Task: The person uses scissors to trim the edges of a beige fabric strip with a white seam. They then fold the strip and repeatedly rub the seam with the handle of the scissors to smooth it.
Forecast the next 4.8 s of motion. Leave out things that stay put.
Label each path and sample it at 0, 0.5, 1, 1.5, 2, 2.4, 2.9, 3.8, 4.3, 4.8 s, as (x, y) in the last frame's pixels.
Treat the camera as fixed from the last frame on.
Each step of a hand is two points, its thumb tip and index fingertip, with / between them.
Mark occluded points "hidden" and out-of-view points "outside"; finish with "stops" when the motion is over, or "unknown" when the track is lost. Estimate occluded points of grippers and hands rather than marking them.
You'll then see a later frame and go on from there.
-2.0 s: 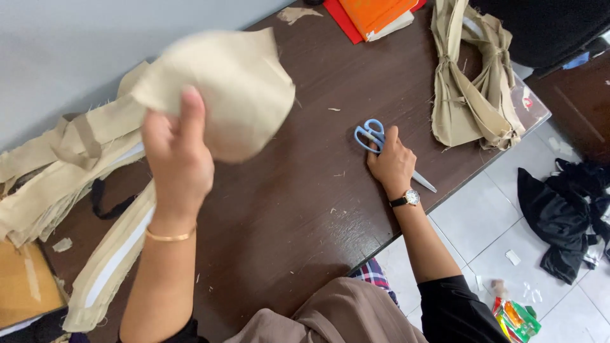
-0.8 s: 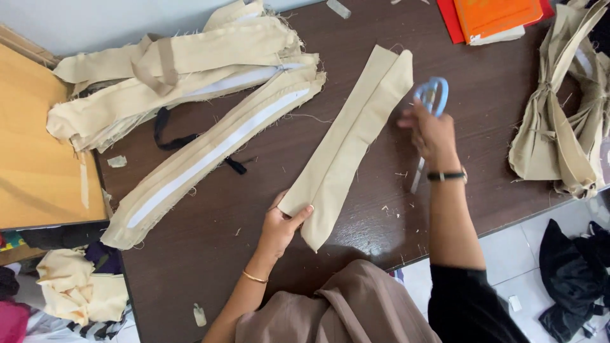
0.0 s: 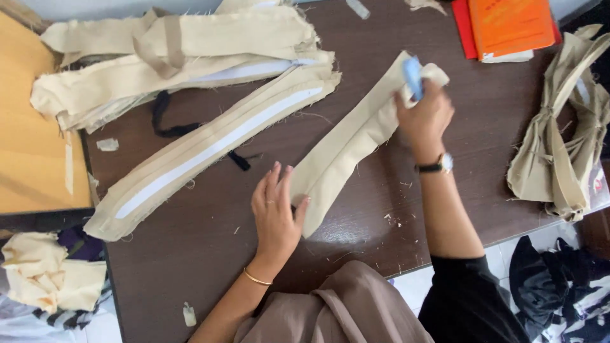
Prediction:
beige fabric strip with center seam: (355, 141) (350, 130) (349, 122) (351, 123) (350, 122) (353, 122) (352, 134) (350, 131) (352, 130) (354, 125)
blue-handled scissors: (417, 100) (383, 127) (387, 144) (340, 195) (368, 172) (358, 169) (364, 172) (368, 159) (353, 184) (368, 168)
left hand: (306, 197)/(290, 169) (296, 203)/(306, 182) (300, 215)/(317, 187) (291, 199)/(302, 178) (320, 220)/(316, 190) (320, 220)/(316, 190) (323, 216)/(316, 184) (328, 233)/(326, 192) (329, 239)/(326, 201) (311, 204)/(303, 201)
right hand: (399, 97)/(419, 88) (356, 127)/(377, 111) (367, 138)/(368, 152) (322, 173)/(322, 181) (343, 169)/(360, 160) (306, 175)/(337, 132) (315, 169)/(341, 136) (322, 150)/(340, 124) (311, 185)/(315, 152) (327, 160)/(355, 124)

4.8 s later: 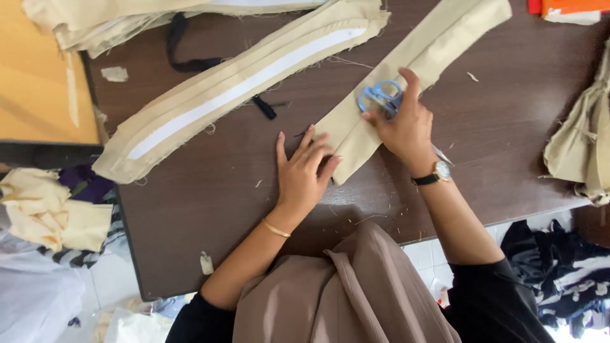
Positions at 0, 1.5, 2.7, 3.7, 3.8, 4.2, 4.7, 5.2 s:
beige fabric strip with center seam: (405, 71) (403, 76) (403, 79) (404, 77) (406, 77) (406, 84) (404, 98) (407, 98)
blue-handled scissors: (408, 126) (383, 148) (383, 150) (376, 149) (393, 125) (370, 168) (424, 111) (405, 156)
left hand: (343, 160)/(333, 156) (343, 167)/(323, 119) (345, 173)/(330, 123) (347, 178)/(328, 128) (347, 179)/(327, 128) (347, 181)/(328, 128) (344, 182)/(329, 141) (374, 184)/(379, 153)
right hand: (362, 113)/(401, 73) (355, 130)/(374, 127) (349, 140)/(368, 102) (373, 147)/(372, 141) (389, 122)/(392, 111) (365, 164)/(363, 153) (406, 101)/(422, 95) (381, 148)/(388, 134)

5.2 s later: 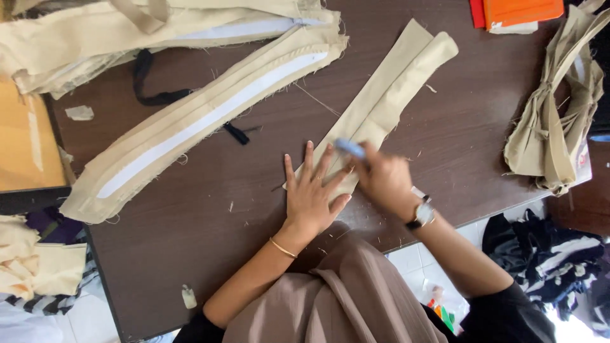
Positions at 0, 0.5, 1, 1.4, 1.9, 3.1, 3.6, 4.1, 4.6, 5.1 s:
beige fabric strip with center seam: (372, 112) (371, 108) (372, 110) (370, 103) (368, 102) (322, 157) (329, 150) stops
blue-handled scissors: (376, 167) (383, 157) (371, 183) (376, 170) (376, 165) (356, 156) (392, 132) (387, 122) (376, 159) (363, 166)
left hand: (350, 197)/(353, 166) (348, 194)/(352, 164) (349, 196)/(342, 176) (349, 195)/(346, 170) (349, 197)/(347, 172) (338, 180)/(328, 155) (337, 171)/(332, 140) (340, 176)/(338, 148) (343, 180)/(342, 152) (343, 183)/(337, 152)
right hand: (353, 161)/(358, 148) (363, 148)/(364, 130) (334, 175)/(347, 142) (339, 164)/(350, 132) (336, 154)/(347, 126) (321, 146)/(333, 120) (356, 117)/(371, 93) (363, 106)/(365, 91) (339, 147)/(344, 124) (323, 162)/(331, 130)

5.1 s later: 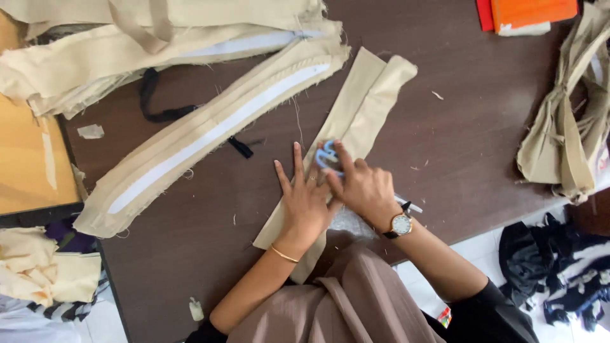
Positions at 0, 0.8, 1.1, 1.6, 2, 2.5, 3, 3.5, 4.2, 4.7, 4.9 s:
beige fabric strip with center seam: (330, 160) (329, 162) (329, 161) (329, 164) (330, 159) (331, 163) (333, 161) (325, 176) stops
blue-handled scissors: (366, 178) (363, 175) (374, 147) (382, 152) (387, 133) (380, 151) (412, 121) (425, 113) (441, 117) (402, 150) (408, 139)
left hand: (346, 196)/(340, 164) (350, 195)/(339, 168) (346, 191)/(344, 167) (346, 193)/(345, 166) (345, 188)/(344, 162) (347, 193)/(343, 169) (347, 191)/(347, 165) (352, 185)/(351, 162) (379, 161)/(381, 129) (376, 164)/(371, 128) (382, 161)/(372, 137)
right hand: (326, 174)/(334, 143) (322, 165)/(334, 135) (338, 130)/(357, 105) (339, 135)/(353, 110) (350, 114)/(372, 90) (336, 138)/(351, 110) (378, 94)/(403, 77) (376, 107)/(415, 71) (408, 97)/(422, 71) (371, 134)/(374, 117) (386, 123)/(388, 105)

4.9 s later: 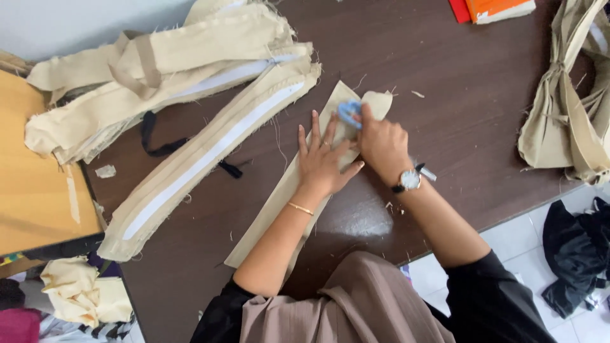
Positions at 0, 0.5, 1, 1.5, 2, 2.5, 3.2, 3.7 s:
beige fabric strip with center seam: (309, 189) (308, 190) (311, 189) (313, 187) (313, 189) (326, 183) (265, 219) (272, 221)
blue-handled scissors: (381, 141) (372, 153) (393, 131) (386, 131) (377, 154) (397, 120) (408, 136) (402, 142)
left hand: (363, 166)/(352, 143) (360, 169)/(351, 135) (364, 165)/(358, 138) (364, 166)/(354, 144) (360, 170)/(351, 148) (356, 178)/(354, 148) (264, 272)/(231, 259) (277, 267)/(234, 250)
right hand: (364, 128)/(364, 111) (344, 139)/(349, 123) (370, 116)/(375, 106) (361, 119)/(366, 101) (352, 144)/(354, 120) (370, 98)/(378, 85) (358, 106)/(400, 72) (284, 170)/(296, 169)

